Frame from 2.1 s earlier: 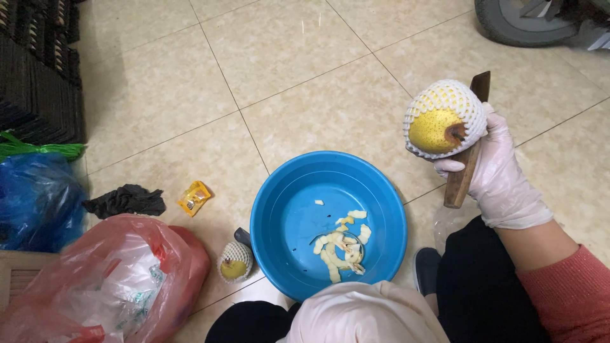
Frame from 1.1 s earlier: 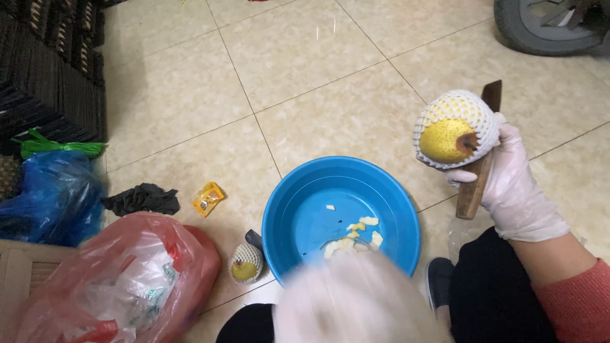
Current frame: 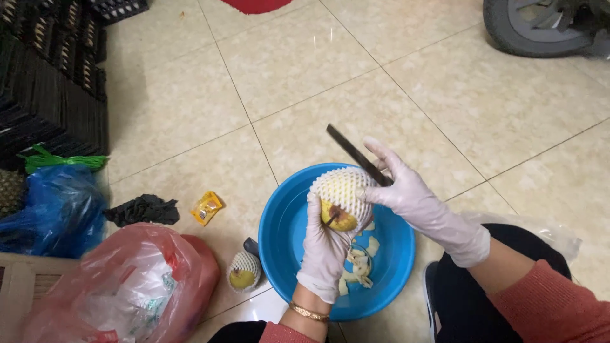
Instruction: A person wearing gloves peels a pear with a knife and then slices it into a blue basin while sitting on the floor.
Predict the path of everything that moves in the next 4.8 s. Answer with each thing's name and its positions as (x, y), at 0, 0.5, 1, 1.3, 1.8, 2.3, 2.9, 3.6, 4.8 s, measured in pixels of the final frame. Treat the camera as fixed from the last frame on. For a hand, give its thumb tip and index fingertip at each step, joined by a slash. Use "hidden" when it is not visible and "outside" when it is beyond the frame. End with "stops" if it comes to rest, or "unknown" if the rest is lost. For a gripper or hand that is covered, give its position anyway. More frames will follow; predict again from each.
yellow pear: (342, 204) (346, 218) (338, 215) (344, 205) (373, 182) (425, 162) (397, 172) (313, 216) (312, 238)
knife with wooden handle: (374, 171) (383, 167) (389, 157) (373, 187) (390, 185) (427, 174) (410, 181) (386, 170) (350, 245)
white foam fruit net: (345, 191) (355, 196) (363, 228) (350, 233) (345, 206) (314, 226) (319, 222) stops
left hand: (314, 197)/(332, 186) (311, 193)/(336, 190) (300, 188)/(331, 195) (309, 188)/(334, 193) (339, 197)/(336, 203) (346, 248)/(330, 244) (360, 220)/(324, 174) (275, 206)/(310, 199) (274, 222)/(305, 216)
right hand: (357, 199)/(369, 142) (376, 192)/(371, 144) (369, 185)/(379, 134) (345, 198)/(354, 163) (391, 159)/(369, 161) (430, 155)/(402, 158) (410, 157)/(385, 167) (373, 174)/(385, 140) (340, 262)/(333, 211)

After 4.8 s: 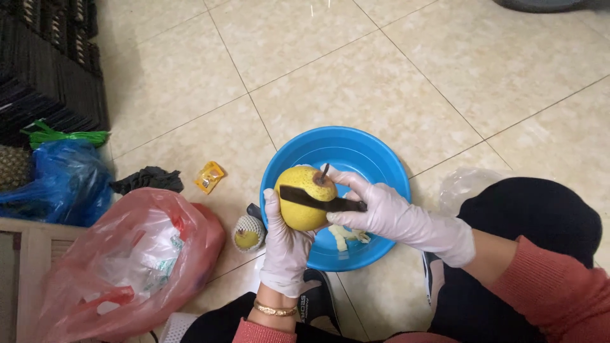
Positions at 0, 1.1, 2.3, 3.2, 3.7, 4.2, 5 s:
yellow pear: (305, 198) (309, 200) (303, 191) (310, 209) (312, 218) (321, 190) (317, 211)
knife with wooden handle: (343, 205) (350, 197) (358, 211) (360, 217) (354, 217) (358, 187) (354, 201)
left hand: (267, 183)/(298, 178) (264, 184)/(301, 179) (255, 178)/(296, 171) (260, 182)/(314, 186) (269, 179)/(320, 183) (287, 193)/(302, 171) (285, 212)/(306, 193)
right hand: (333, 221)/(327, 172) (344, 188)/(328, 166) (343, 233)/(331, 172) (345, 235)/(330, 184) (351, 240)/(329, 182) (351, 201)/(347, 168) (355, 223)/(337, 176)

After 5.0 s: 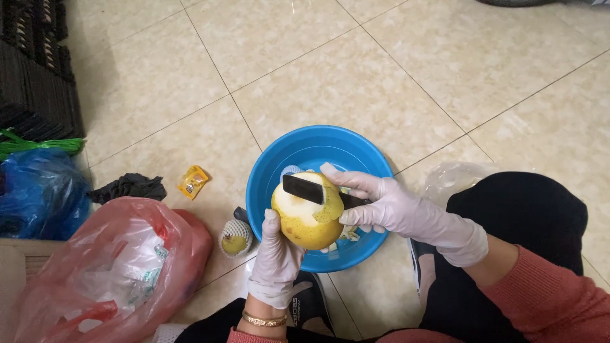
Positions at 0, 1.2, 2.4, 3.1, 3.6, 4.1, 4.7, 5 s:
yellow pear: (308, 211) (312, 199) (307, 223) (308, 245) (310, 215) (306, 230) (302, 251) (304, 260)
knife with wooden handle: (345, 199) (349, 206) (348, 215) (344, 224) (344, 216) (343, 223) (343, 240) (344, 248)
left hand: (275, 214)/(296, 193) (291, 207)/(290, 182) (265, 207)/(298, 194) (261, 199)/(310, 189) (271, 199)/(297, 185) (268, 214)/(294, 203) (267, 227)/(301, 211) (264, 234)/(304, 215)
right hand: (346, 222)/(327, 175) (338, 225)/(333, 164) (349, 239)/(333, 184) (350, 237)/(330, 199) (340, 242)/(327, 181) (344, 249)/(327, 191) (353, 263)/(327, 222) (350, 270)/(319, 219)

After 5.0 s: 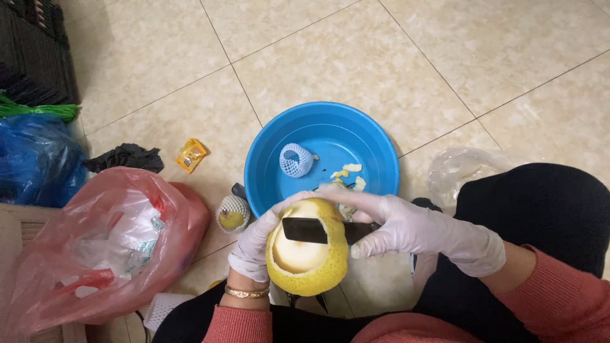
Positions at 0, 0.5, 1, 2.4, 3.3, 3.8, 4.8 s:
yellow pear: (307, 242) (308, 211) (310, 188) (299, 217) (308, 194) (308, 200) (303, 217)
knife with wooden handle: (351, 232) (350, 194) (350, 195) (346, 217) (350, 197) (348, 192) (347, 208)
left hand: (267, 214)/(308, 195) (266, 178)/(295, 177) (280, 174)/(307, 175) (265, 180)/(292, 173) (257, 180)/(292, 173) (262, 179)/(290, 173) (261, 189)/(292, 187)
right hand: (357, 255)/(325, 201) (353, 214)/(344, 173) (343, 219)/(339, 163) (345, 236)/(328, 184) (343, 220)/(336, 162) (344, 213)/(337, 169) (347, 226)/(329, 177)

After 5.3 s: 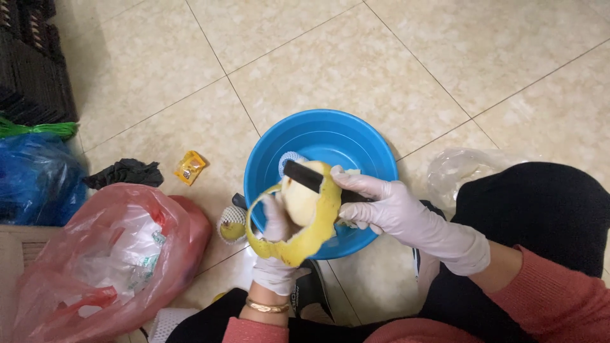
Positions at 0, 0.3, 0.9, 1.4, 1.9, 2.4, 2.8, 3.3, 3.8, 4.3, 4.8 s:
yellow pear: (309, 194) (308, 197) (306, 205) (306, 214) (304, 225) (313, 197) (311, 209) (310, 224) (308, 201) stops
knife with wooden handle: (343, 193) (346, 197) (347, 202) (346, 206) (348, 207) (351, 196) (351, 196) (351, 225) (348, 203) stops
left hand: (258, 187)/(296, 178) (298, 202)/(303, 176) (301, 225)/(292, 184) (305, 233)/(306, 170) (301, 245)/(301, 197) (302, 226)/(299, 173) (298, 224)/(296, 172) (281, 237)/(316, 173) (272, 208)/(297, 181) (270, 193)/(293, 172) (268, 201)/(294, 165)
right hand: (339, 213)/(335, 175) (339, 222)/(336, 169) (347, 227)/(337, 179) (350, 226)/(334, 184) (349, 220)/(331, 182) (340, 224)/(336, 168) (347, 223)/(337, 176) (358, 255)/(333, 193) (348, 230)/(334, 186) (338, 234)/(330, 175) (344, 228)/(333, 164)

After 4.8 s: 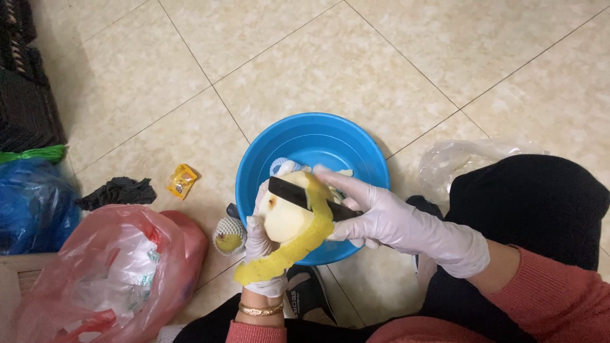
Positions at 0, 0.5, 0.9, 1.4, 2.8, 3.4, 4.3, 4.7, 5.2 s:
yellow pear: (293, 208) (299, 206) (314, 189) (306, 192) (307, 187) (303, 193) (305, 202) (308, 191) (332, 210)
knife with wooden handle: (335, 210) (337, 197) (346, 194) (346, 191) (342, 198) (342, 192) (349, 197) (356, 186) (360, 150)
strip of yellow pear peel: (294, 250) (300, 239) (304, 223) (305, 227) (306, 224) (300, 229) (305, 235) (308, 222) (307, 188)
left hand: (249, 213)/(274, 172) (251, 211)/(292, 162) (276, 198)/(301, 169) (295, 206)/(292, 166) (320, 202)/(312, 166) (300, 210)/(287, 157) (305, 225)/(282, 166) (318, 229)/(285, 175) (313, 209)/(314, 176)
right hand: (331, 232)/(317, 167) (335, 221)/(323, 179) (342, 219)/(331, 176) (336, 214)/(332, 168) (333, 226)/(334, 156) (338, 216)/(332, 171) (343, 211)/(329, 170) (348, 191)/(339, 164) (347, 164)/(343, 127)

